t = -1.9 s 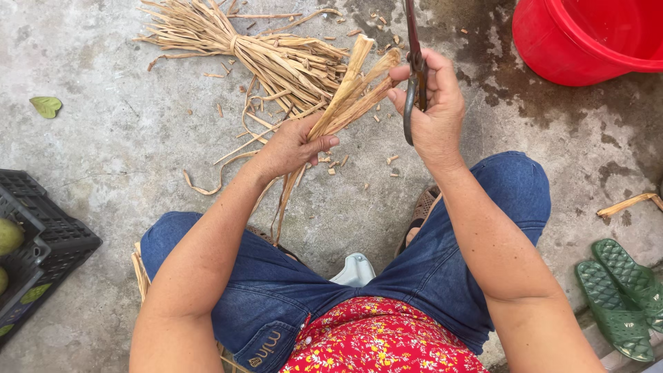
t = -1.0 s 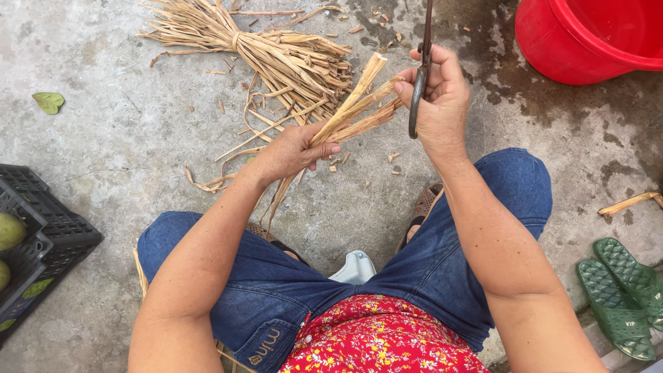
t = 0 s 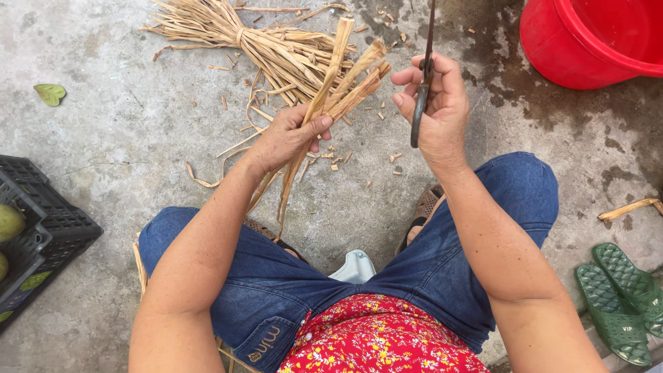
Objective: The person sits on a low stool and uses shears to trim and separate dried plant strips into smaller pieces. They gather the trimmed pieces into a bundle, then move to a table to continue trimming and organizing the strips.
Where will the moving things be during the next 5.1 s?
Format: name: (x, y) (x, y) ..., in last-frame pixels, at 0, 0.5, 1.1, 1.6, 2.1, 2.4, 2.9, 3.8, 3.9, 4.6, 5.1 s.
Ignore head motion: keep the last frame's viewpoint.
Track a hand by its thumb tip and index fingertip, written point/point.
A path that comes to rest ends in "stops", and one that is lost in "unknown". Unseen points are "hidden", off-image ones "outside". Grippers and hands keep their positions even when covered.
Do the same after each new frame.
large metal shears: (427, 68) (423, 63) (347, 91) (437, 61) (427, 60) (429, 57) (392, 96) (383, 96) (382, 97) (382, 101) (381, 92)
bunch of long straight dried strips: (314, 119) (318, 113) (329, 125) (319, 118) (317, 120) (306, 118) (278, 106) (273, 106) (271, 106) (279, 116) (281, 118)
left hand: (330, 119)/(330, 129) (332, 115)/(335, 118) (346, 132)/(344, 124) (333, 119)/(335, 126) (331, 114)/(335, 128) (328, 117)/(333, 116) (301, 103)/(301, 100) (296, 103)/(298, 99) (295, 104)/(297, 99) (303, 120)/(297, 130) (305, 120)/(304, 128)
right hand: (392, 96)/(416, 62) (389, 87)/(414, 57) (351, 109)/(354, 86) (397, 79)/(422, 53) (387, 88)/(410, 59) (395, 84)/(416, 55) (375, 122)/(382, 95) (368, 120)/(372, 109) (369, 123)/(373, 112) (365, 129)/(380, 97) (367, 122)/(377, 102)

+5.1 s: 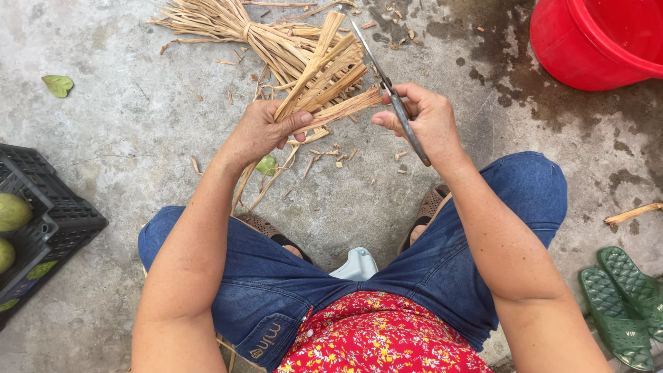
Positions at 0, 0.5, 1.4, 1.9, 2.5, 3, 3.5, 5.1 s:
large metal shears: (388, 89) (405, 81) (362, 118) (360, 113) (366, 120) (360, 113) (387, 108) (384, 97)
bunch of long straight dried strips: (287, 114) (257, 94) (122, 84) (146, 84) (120, 90) (134, 93) (112, 99) hidden
left hand: (311, 116)/(310, 124) (277, 80)/(281, 82) (17, 69)/(21, 50) (49, 57)/(67, 49) (5, 81)/(12, 64) (35, 72)/(47, 56) (9, 89)/(19, 75) outside
right hand: (374, 119)/(384, 100) (387, 98)/(392, 90) (355, 131)/(354, 134) (348, 126)/(353, 123) (361, 125)/(358, 137) (354, 116)/(353, 131) (378, 112)/(371, 118) (383, 104)/(379, 114)

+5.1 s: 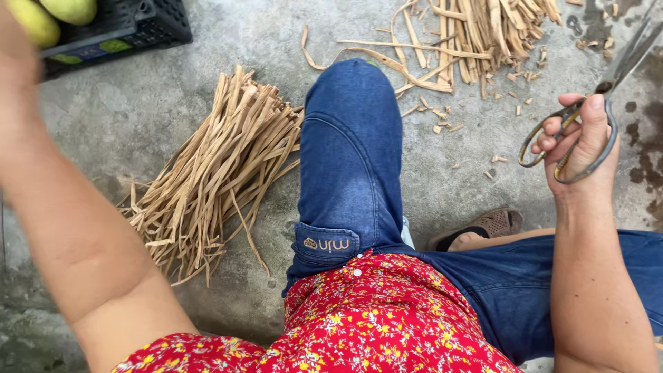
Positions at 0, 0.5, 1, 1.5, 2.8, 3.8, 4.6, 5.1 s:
large metal shears: (601, 95) (583, 100) (658, 97) outside (641, 84) outside (583, 106) (620, 107)
bunch of curled dried strips: (388, 57) (388, 57) (388, 57) (388, 57) (392, 50) (569, 41) (545, 32) (541, 30)
left hand: outside/(41, 0) (261, 139)/(227, 115) (244, 115)/(219, 98) (390, 70)/(400, 46) (383, 67)/(383, 52) (560, 88)/(558, 99) outside/(595, 33) (587, 22)/(599, 12)
right hand: (599, 103)/(568, 110) (579, 105)/(555, 110) (645, 109)/(617, 113) (661, 103)/(636, 105) (617, 96)/(606, 94) (643, 69)/(618, 61) (544, 122)/(574, 91) (592, 104)/(607, 82)

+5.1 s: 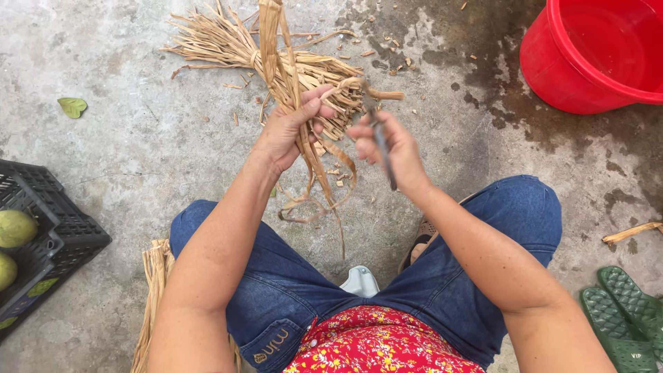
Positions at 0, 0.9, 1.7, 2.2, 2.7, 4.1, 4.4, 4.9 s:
large metal shears: (377, 131) (398, 93) (429, 76) (418, 78) (382, 94) (368, 97) (398, 79) (391, 109)
bunch of curled dried strips: (300, 119) (342, 138) (359, 146) (370, 143) (357, 150) (342, 154) (336, 153) (290, 135)
left hand: (318, 103)/(328, 89) (354, 139)/(372, 153) (356, 143)/(376, 155) (355, 147)/(374, 157) (354, 134)/(368, 153) (361, 143)/(365, 135) (349, 142)/(360, 135) (310, 111)/(315, 115)
right hand: (358, 140)/(362, 121) (370, 120)/(382, 95) (391, 96)/(404, 82) (386, 105)/(394, 87) (356, 125)/(366, 94) (350, 126)/(358, 97) (375, 106)/(386, 81) (376, 135)/(382, 107)

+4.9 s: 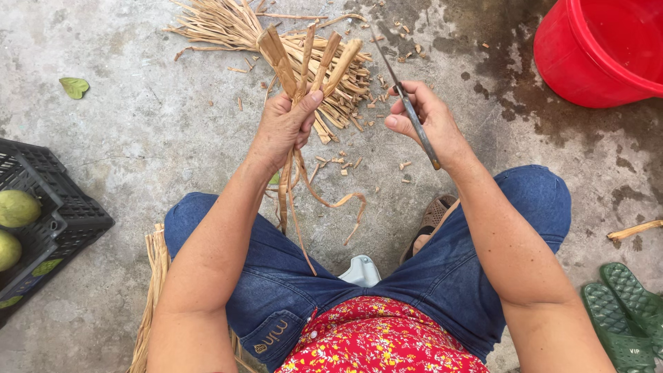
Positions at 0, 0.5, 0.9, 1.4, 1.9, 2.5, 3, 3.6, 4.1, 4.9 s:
large metal shears: (402, 95) (392, 104) (390, 103) (396, 102) (387, 109) (386, 107) (395, 94) (332, 124) (375, 112) (388, 99)
bunch of curled dried strips: (296, 119) (295, 122) (292, 122) (297, 128) (308, 135) (307, 136) (303, 103) (265, 96) (271, 128) (297, 124)
left hand: (318, 95)/(323, 100) (326, 104)/(326, 103) (322, 102)/(321, 101) (330, 111)/(324, 124) (341, 126)/(340, 128) (340, 129)/(334, 136) (314, 81)/(320, 79) (216, 37)/(228, 48) (291, 90)/(290, 76) (322, 124)/(321, 133)
right hand: (385, 122)/(392, 93) (379, 133)/(384, 101) (377, 133)/(380, 107) (382, 134)/(393, 100) (375, 143)/(386, 100) (376, 141)/(383, 111) (372, 123)/(384, 95) (330, 152)/(331, 122) (364, 135)/(364, 122) (380, 128)/(379, 107)

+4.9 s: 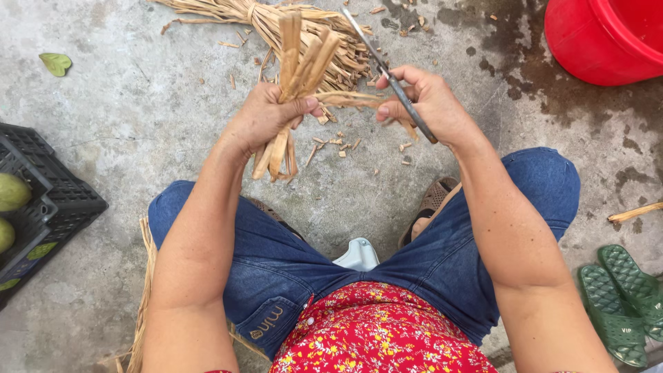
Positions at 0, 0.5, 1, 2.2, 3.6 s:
large metal shears: (388, 76) (453, 51) (369, 100) (364, 100) (412, 58)
bunch of curled dried strips: (290, 104) (222, 74) (238, 72) (251, 74) (277, 94)
left hand: (317, 104)/(316, 114) (238, 51)/(245, 54) (245, 48)/(259, 57) (259, 53)/(274, 61) (299, 91)/(301, 99)
right hand: (380, 108)/(379, 85) (422, 70)/(432, 51) (354, 128)/(365, 99) (364, 112)/(350, 108) (391, 78)/(397, 69)

